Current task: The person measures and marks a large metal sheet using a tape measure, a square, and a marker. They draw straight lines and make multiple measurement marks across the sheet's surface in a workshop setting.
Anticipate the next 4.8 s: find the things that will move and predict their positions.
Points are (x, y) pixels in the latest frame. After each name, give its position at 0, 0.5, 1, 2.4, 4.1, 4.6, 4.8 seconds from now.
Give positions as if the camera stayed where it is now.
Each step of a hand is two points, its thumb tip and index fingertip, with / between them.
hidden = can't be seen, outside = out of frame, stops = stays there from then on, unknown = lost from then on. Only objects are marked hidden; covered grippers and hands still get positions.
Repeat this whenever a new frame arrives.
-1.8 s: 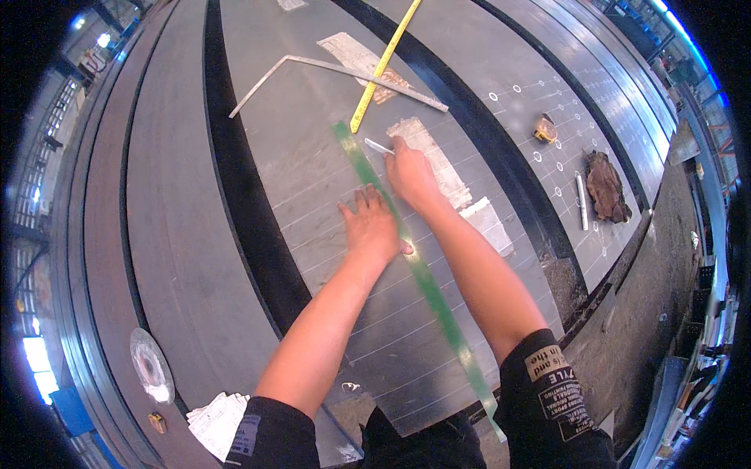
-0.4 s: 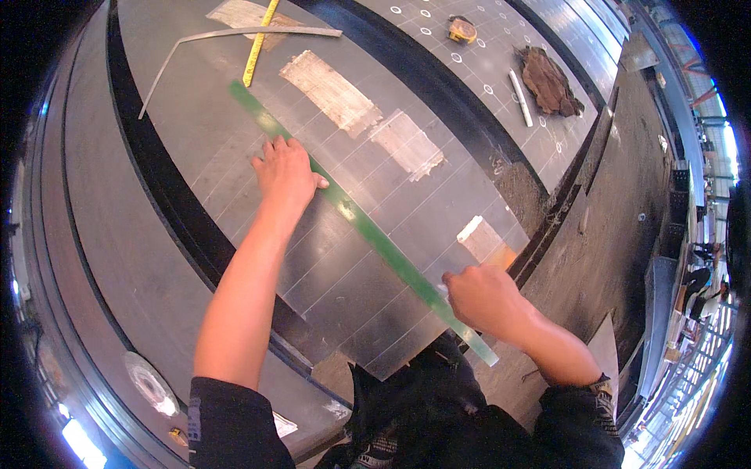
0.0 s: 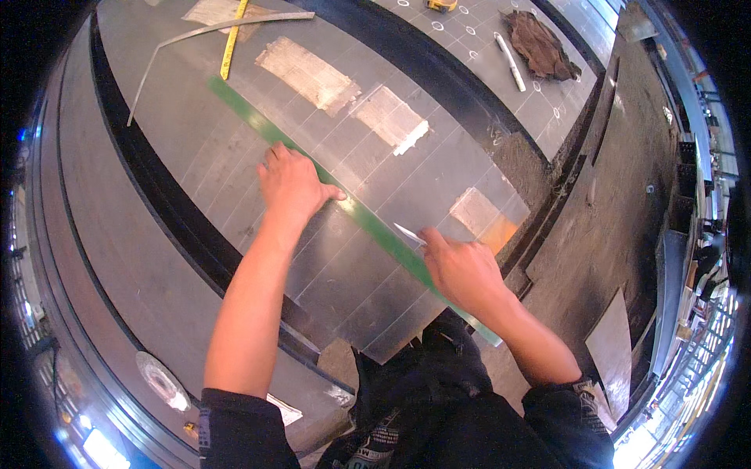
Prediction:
long green straightedge: (357, 212) (355, 211) (359, 215) (327, 335) (212, 373) stops
white chalk marker stick: (412, 236) (397, 232) (453, 287) (513, 350) (504, 286) (520, 219) (537, 232)
left hand: (334, 194)/(289, 159) (335, 194)/(285, 154) (334, 192)/(286, 157) (423, 384)/(417, 371) (286, 379)/(275, 375) (301, 294)/(294, 289) (255, 184)/(247, 190)
right hand: (430, 254)/(430, 239) (421, 256)/(419, 243) (476, 314)/(469, 295) (505, 375)/(510, 371) (500, 291)/(491, 293) (520, 229)/(518, 223) (532, 242)/(531, 241)

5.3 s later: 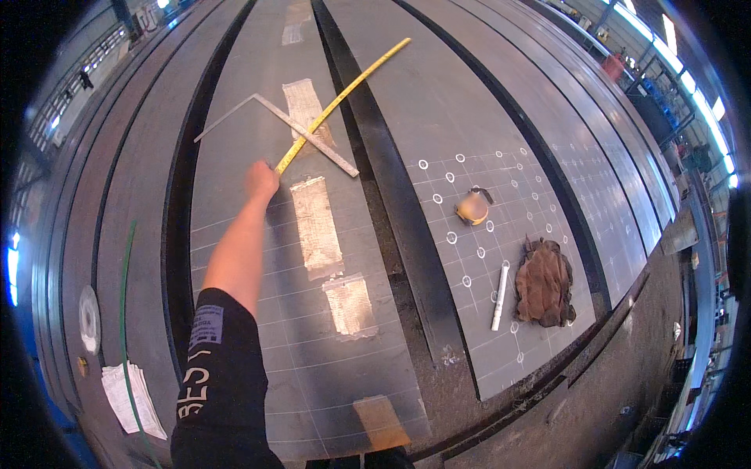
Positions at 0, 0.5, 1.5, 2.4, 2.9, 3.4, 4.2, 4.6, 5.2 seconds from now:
white chalk marker stick: hidden hidden (289, 434) (298, 431) (389, 410) (385, 408) (389, 405) stops
yellow measuring tape strip: (336, 102) (303, 147) (162, 417) (277, 458) (325, 429) (305, 431) stops
L-shaped metal square: (283, 116) (283, 116) (186, 201) (184, 205) (184, 205) hidden hidden hidden hidden
left hand: (275, 170)/(269, 171) (248, 252)/(249, 261) outside outside (228, 432)/(229, 426) (218, 431)/(215, 425) (256, 429)/(252, 424) stops
right hand: outside outside (299, 443)/(293, 425) (305, 441)/(302, 428) (393, 418)/(392, 406) (393, 414)/(388, 399) stops

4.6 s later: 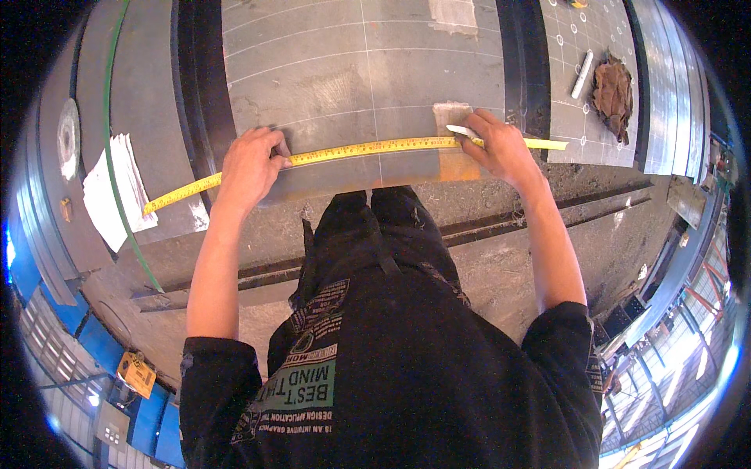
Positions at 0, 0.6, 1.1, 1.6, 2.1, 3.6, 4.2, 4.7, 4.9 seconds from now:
white chalk marker stick: (462, 131) (463, 130) (463, 130) (438, 162) (423, 161) (438, 159) (441, 190) (494, 136) (492, 135)
yellow measuring tape strip: (356, 149) (355, 149) (356, 149) (366, 151) (372, 149) (382, 150) (380, 150) (385, 146) (374, 147)
right hand: (465, 140)/(464, 122) (465, 142)/(463, 124) (466, 139)/(467, 122) (446, 170)/(453, 168) (424, 171)/(434, 172) (441, 166)/(449, 168) (445, 187)/(455, 185) (488, 151)/(498, 132) (483, 146)/(491, 129)

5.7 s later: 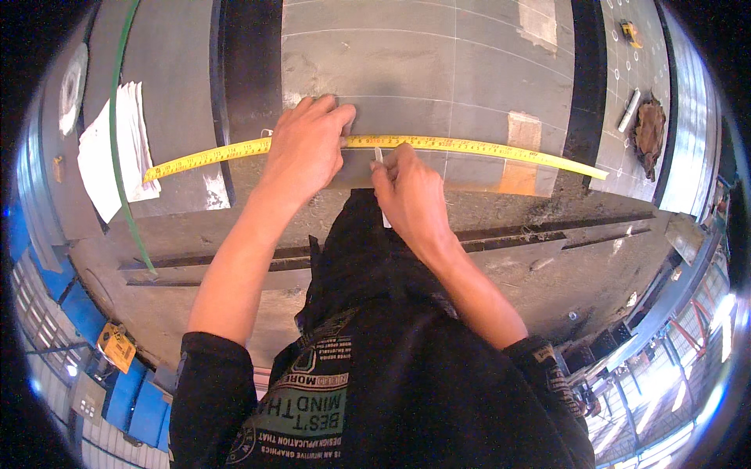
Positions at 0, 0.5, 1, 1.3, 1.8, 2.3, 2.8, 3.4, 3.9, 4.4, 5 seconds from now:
white chalk marker stick: (379, 159) (380, 161) (379, 160) (379, 160) (522, 147) (547, 110) (550, 109) (552, 109) (551, 109) (550, 110) (529, 126)
yellow measuring tape strip: (375, 141) (371, 141) (372, 141) (373, 141) (384, 142) (421, 92) (426, 92) (427, 92) (428, 93) (427, 93) (424, 99)
left hand: (329, 140)/(341, 118) (329, 140)/(341, 121) (329, 139)/(341, 122) (329, 138)/(341, 121) (332, 137)/(337, 126) (330, 87)/(325, 76) (331, 88)/(324, 75) (330, 88)/(324, 76) (328, 89)/(320, 77) stops
right hand: (378, 166)/(393, 169) (378, 167)/(393, 171) (376, 168)/(392, 169) (374, 172)/(391, 170) (511, 163)/(522, 144) (540, 115)/(544, 101) (539, 113)/(542, 99) (539, 111)/(544, 100) (540, 110)/(543, 100) (539, 113)/(542, 100) (533, 136)/(538, 120)

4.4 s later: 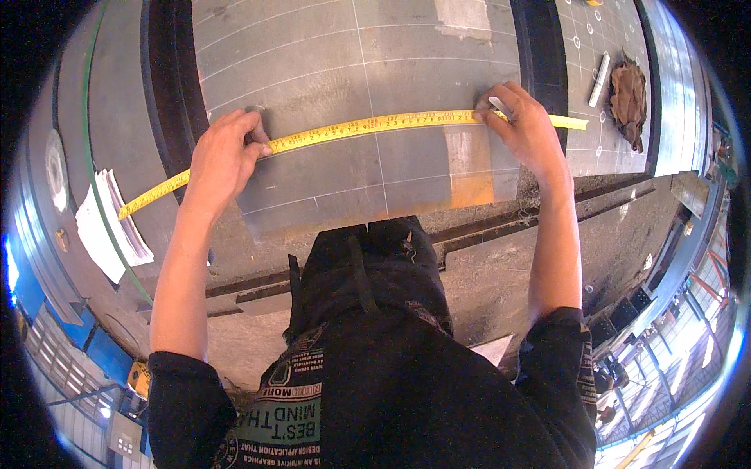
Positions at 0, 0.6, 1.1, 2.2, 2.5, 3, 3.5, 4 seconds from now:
white chalk marker stick: (499, 106) (474, 130) (448, 138) (462, 166) (445, 175) (316, 160) (314, 157) (332, 221)
yellow measuring tape strip: (353, 127) (358, 128) (376, 127) (378, 127) (372, 127) (318, 137) (308, 140) (309, 140)
left hand: (263, 150)/(252, 140) (259, 150)/(249, 141) (255, 154)/(245, 143) (253, 152)/(243, 143) (253, 152)/(245, 143) (267, 148)/(262, 136) stops
right hand: (485, 112)/(488, 96) (480, 141)/(486, 120) (452, 148)/(461, 154) (466, 172)/(475, 169) (452, 186)/(466, 184) (317, 172)/(334, 172) (314, 168)/(328, 166) (333, 228)/(346, 222)

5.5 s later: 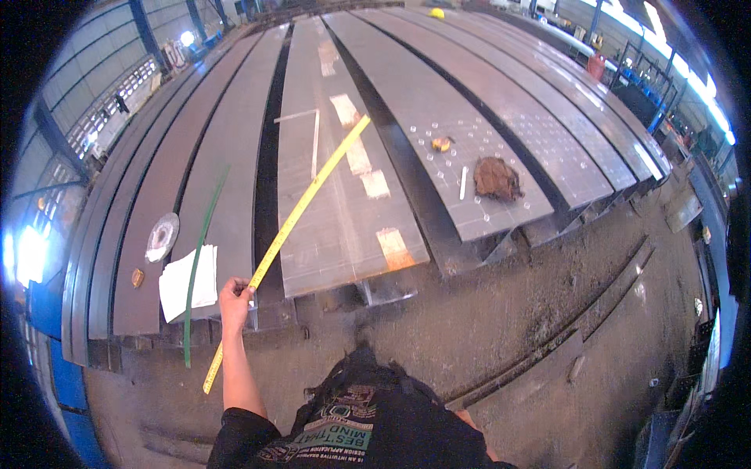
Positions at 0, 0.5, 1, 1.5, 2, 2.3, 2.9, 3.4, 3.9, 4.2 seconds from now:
white chalk marker stick: hidden (450, 339) (400, 213) (390, 204) (390, 203) (390, 203) (391, 203) (388, 201) (373, 222) (372, 222)
yellow measuring tape strip: (282, 234) (315, 238) (323, 230) (322, 225) (326, 225) (327, 225) (328, 224) (331, 235) (336, 240) (337, 241)
left hand: (250, 289)/(247, 287) (270, 269)/(269, 265) (284, 239)/(283, 237) stops
right hand: (443, 423)/(445, 419) (449, 345)/(451, 347) (397, 219)/(401, 211) (389, 206)/(390, 203) (387, 206)/(389, 202) (387, 207)/(388, 203) (387, 207)/(389, 203) (388, 205)/(392, 203) (374, 226)/(379, 227) (373, 225)/(379, 227)

